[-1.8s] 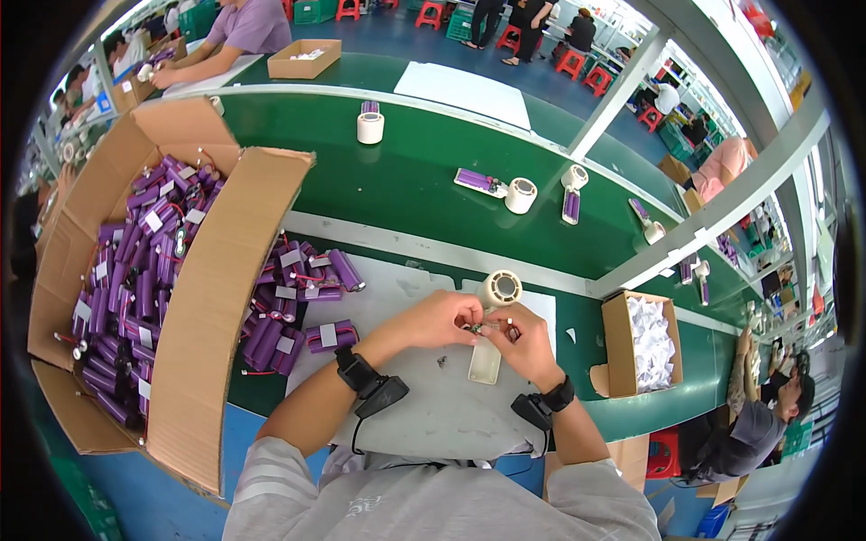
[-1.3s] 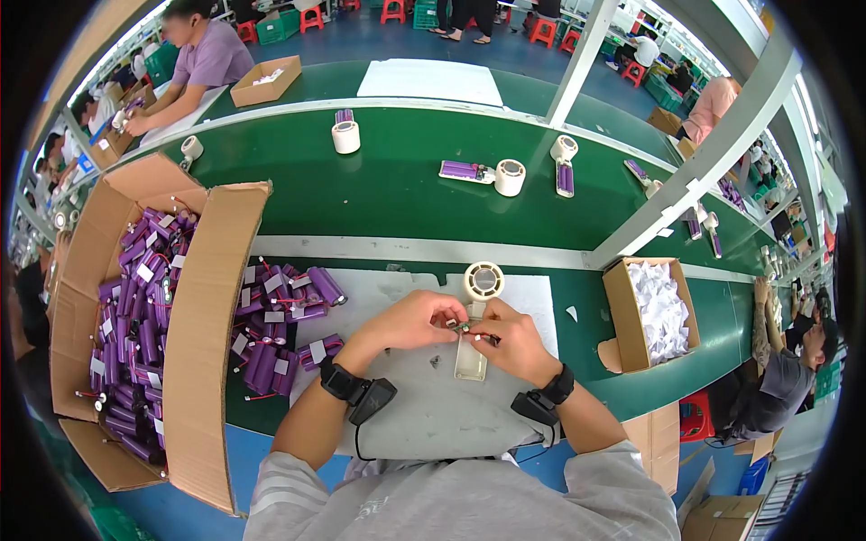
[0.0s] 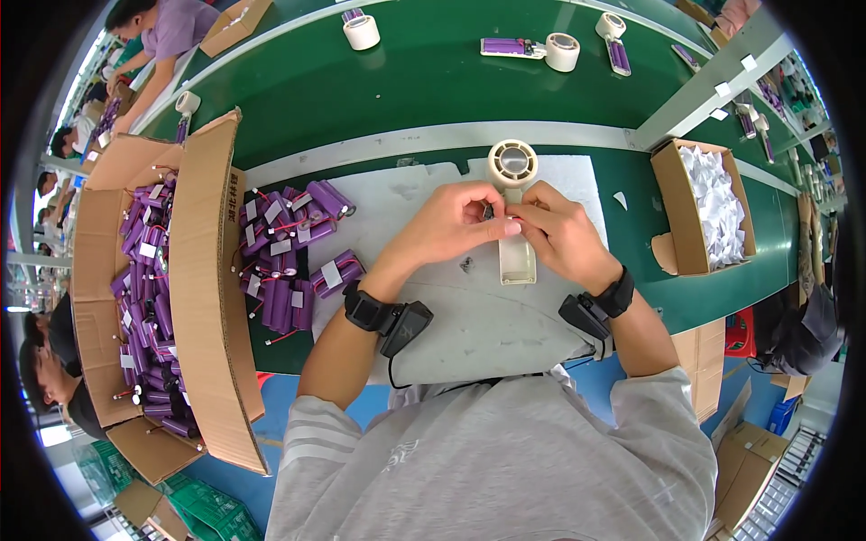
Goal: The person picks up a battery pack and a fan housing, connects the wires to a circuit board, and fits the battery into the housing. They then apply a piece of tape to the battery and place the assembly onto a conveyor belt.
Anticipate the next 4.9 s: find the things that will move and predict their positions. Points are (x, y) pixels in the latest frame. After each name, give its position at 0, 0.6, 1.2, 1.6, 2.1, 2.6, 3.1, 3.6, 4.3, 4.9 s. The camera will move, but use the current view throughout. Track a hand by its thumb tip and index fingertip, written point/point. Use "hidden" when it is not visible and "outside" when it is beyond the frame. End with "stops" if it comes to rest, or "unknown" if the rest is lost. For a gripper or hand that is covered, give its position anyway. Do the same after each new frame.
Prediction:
purple battery pack: hidden (543, 218) (544, 246) (542, 250) (544, 253) (544, 229) (552, 251) (557, 257) (542, 246) (540, 249)
small green circuit board: hidden (489, 230) (495, 221) (497, 221) (501, 221) (498, 208) (500, 209) (502, 216) (512, 200) (516, 201)
left hand: (509, 226)/(497, 223) (505, 198)/(498, 222) (503, 226)/(499, 223) (495, 238)/(505, 218) (497, 234)/(505, 220) (502, 221)/(503, 210) (502, 224)/(501, 204) (498, 229)/(506, 210) (499, 218)/(513, 190) (496, 214)/(504, 192)
right hand: (523, 223)/(511, 213) (519, 218)/(525, 205) (515, 232)/(521, 225) (512, 243)/(519, 235) (514, 240)/(521, 234) (514, 232)/(519, 227) (523, 231)/(524, 225) (522, 230)/(522, 225) (520, 221)/(521, 219) (514, 217)/(518, 188)

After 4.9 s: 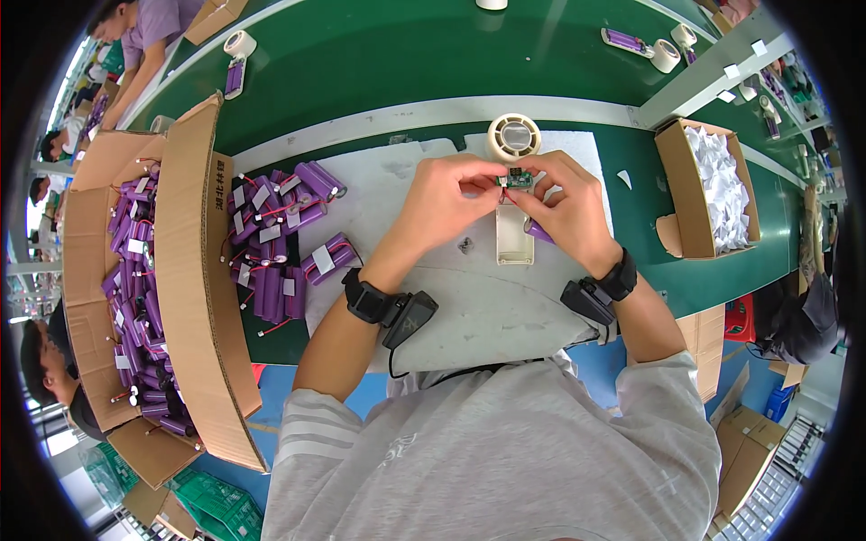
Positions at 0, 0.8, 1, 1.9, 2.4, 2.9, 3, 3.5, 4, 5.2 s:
white fan housing: (514, 185) (514, 185) (514, 185) (514, 185) (514, 185) (515, 185) (514, 186) (500, 173) stops
purple battery pack: (541, 229) (539, 231) (541, 231) (545, 236) (545, 234) (554, 238) (554, 243) (547, 200) stops
left hand: (495, 192)/(503, 169) (497, 192)/(505, 176) (501, 198)/(506, 174) (508, 212)/(503, 182) (502, 210)/(500, 181) (503, 200)/(523, 185) (500, 202)/(521, 185) (487, 192)/(505, 168) stops
right hand: (514, 195)/(518, 164) (513, 192)/(515, 165) (513, 191)/(521, 171) (519, 196)/(523, 181) (520, 193)/(522, 178) (528, 206)/(537, 192) (535, 227)/(537, 203) (556, 210)/(556, 191) (557, 204)/(562, 201) (561, 198)/(561, 199)

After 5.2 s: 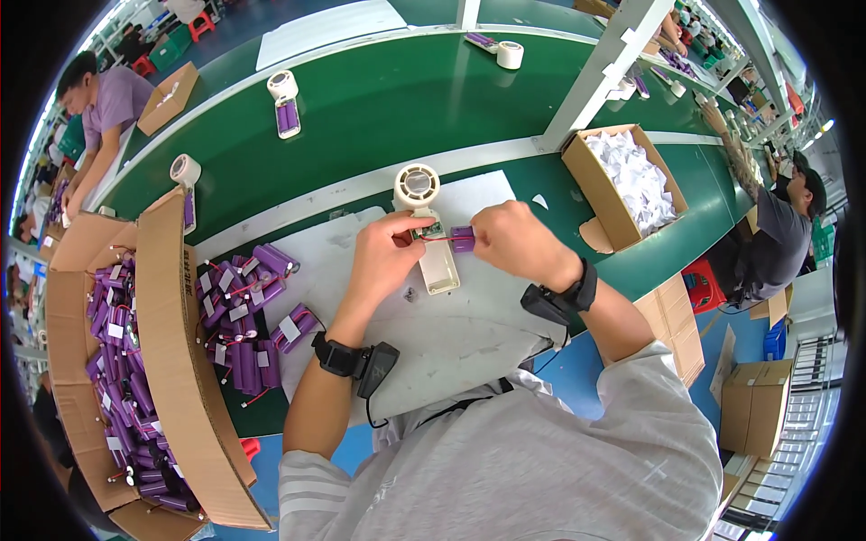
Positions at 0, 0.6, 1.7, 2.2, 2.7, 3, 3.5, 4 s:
white fan housing: (428, 225) (425, 224) (424, 221) (423, 220) (421, 217) (418, 216) (418, 219) (408, 232)
purple battery pack: (470, 239) (476, 239) (470, 247) (438, 265) (437, 258) (434, 255) (434, 255) (427, 264)
white tape backing piece: hidden (567, 149) (525, 206) stops
left hand: (418, 245)/(430, 221) (420, 244)/(432, 218) (424, 245)/(431, 220) (420, 241)/(432, 221) (416, 241)/(431, 222) (418, 242)/(428, 220) (433, 259)/(430, 224) (434, 258)/(432, 221)
right hand: (486, 235)/(486, 235) (591, 164)/(583, 139) (494, 278)/(447, 229) (458, 294)/(433, 246) (458, 290)/(442, 259) (456, 287)/(457, 265) (450, 288)/(437, 241) (457, 286)/(431, 239)

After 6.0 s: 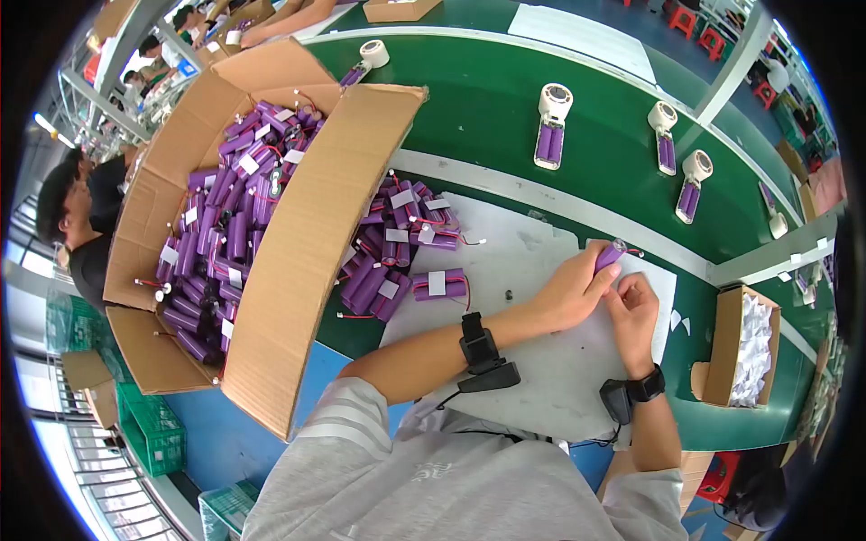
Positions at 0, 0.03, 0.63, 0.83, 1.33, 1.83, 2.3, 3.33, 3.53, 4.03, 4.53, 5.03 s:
purple battery pack: (606, 258) (607, 259) (617, 278) (620, 280) (623, 287) (617, 279) (616, 278) (614, 280) (613, 278) (609, 279) (609, 279) (612, 287)
left hand: (617, 264)/(614, 255) (615, 264)/(612, 252) (620, 286)/(623, 260) (619, 292)/(624, 265) (622, 297)/(626, 272) (619, 289)/(619, 265) (618, 286)/(620, 265) (618, 290)/(618, 264) (616, 290)/(616, 265) (616, 289)/(615, 264) (615, 289)/(614, 265) (616, 301)/(619, 269)
right hand: (608, 288)/(616, 272) (606, 290)/(611, 278) (604, 297)/(596, 302) (606, 301)/(596, 308) (613, 306)/(603, 317) (608, 298)/(598, 308) (606, 300)/(596, 305) (606, 300)/(596, 308) (606, 299)/(596, 306) (605, 300)/(593, 307) (603, 301)/(591, 309) (605, 304)/(592, 317)

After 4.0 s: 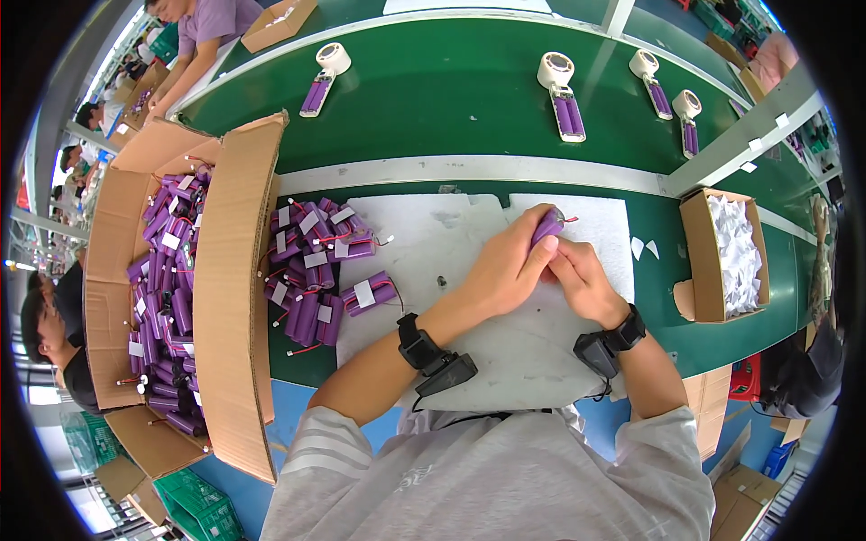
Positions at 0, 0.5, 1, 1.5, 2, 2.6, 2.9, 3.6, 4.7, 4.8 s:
purple battery pack: (547, 229) (547, 229) (553, 236) (545, 227) (549, 227) (553, 235) (543, 234) (503, 201) (510, 200) (511, 200)
left hand: (554, 238)/(549, 211) (553, 239)/(548, 212) (559, 252)/(554, 215) (536, 228)/(553, 209) (547, 237)/(552, 206) (559, 251)/(559, 208) (548, 243)/(551, 212) (499, 194)/(513, 186) (509, 196)/(516, 185) (512, 199)/(519, 186)
right hand: (550, 253)/(541, 263) (548, 254)/(539, 265) (552, 256)/(544, 273) (549, 248)/(547, 268) (548, 251)/(539, 254) (549, 252)/(544, 253) (551, 258)/(546, 264) (693, 193)/(678, 188) (636, 263)/(631, 243) (635, 256)/(636, 244)

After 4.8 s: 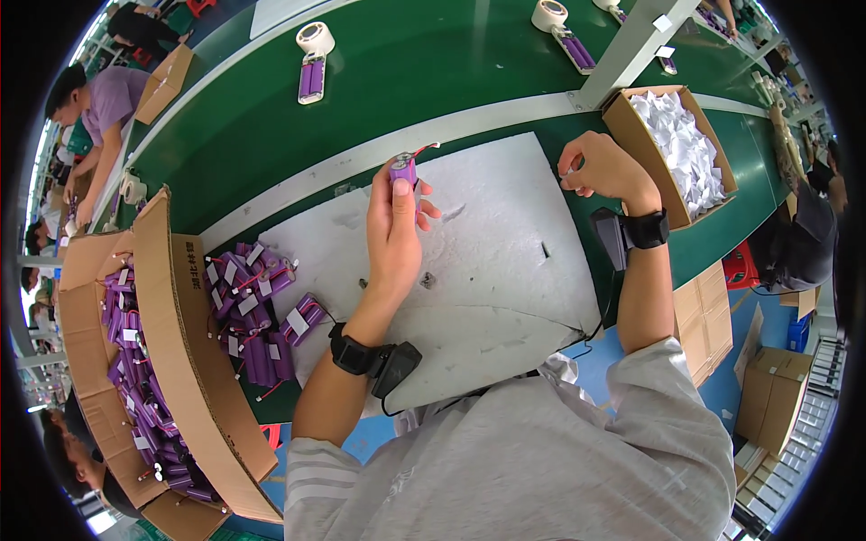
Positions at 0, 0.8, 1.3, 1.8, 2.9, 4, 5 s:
purple battery pack: (403, 179) (412, 180) (409, 191) (413, 196) (424, 192) stops
white tape backing piece: (564, 176) (561, 112) (461, 195) (446, 210) (447, 215) (448, 219) (446, 224)
left hand: (399, 178)/(410, 160) (409, 181)/(417, 160) (450, 196)/(433, 182) (450, 194)/(436, 181) (456, 199)/(445, 179) (450, 198)/(442, 190) (449, 196)/(439, 187)
right hand: (569, 185)/(567, 172) (564, 98)/(580, 81) (476, 189)/(470, 173) (461, 200)/(454, 185) (462, 194)/(458, 198) (466, 199)/(464, 206) (462, 206)/(458, 205)

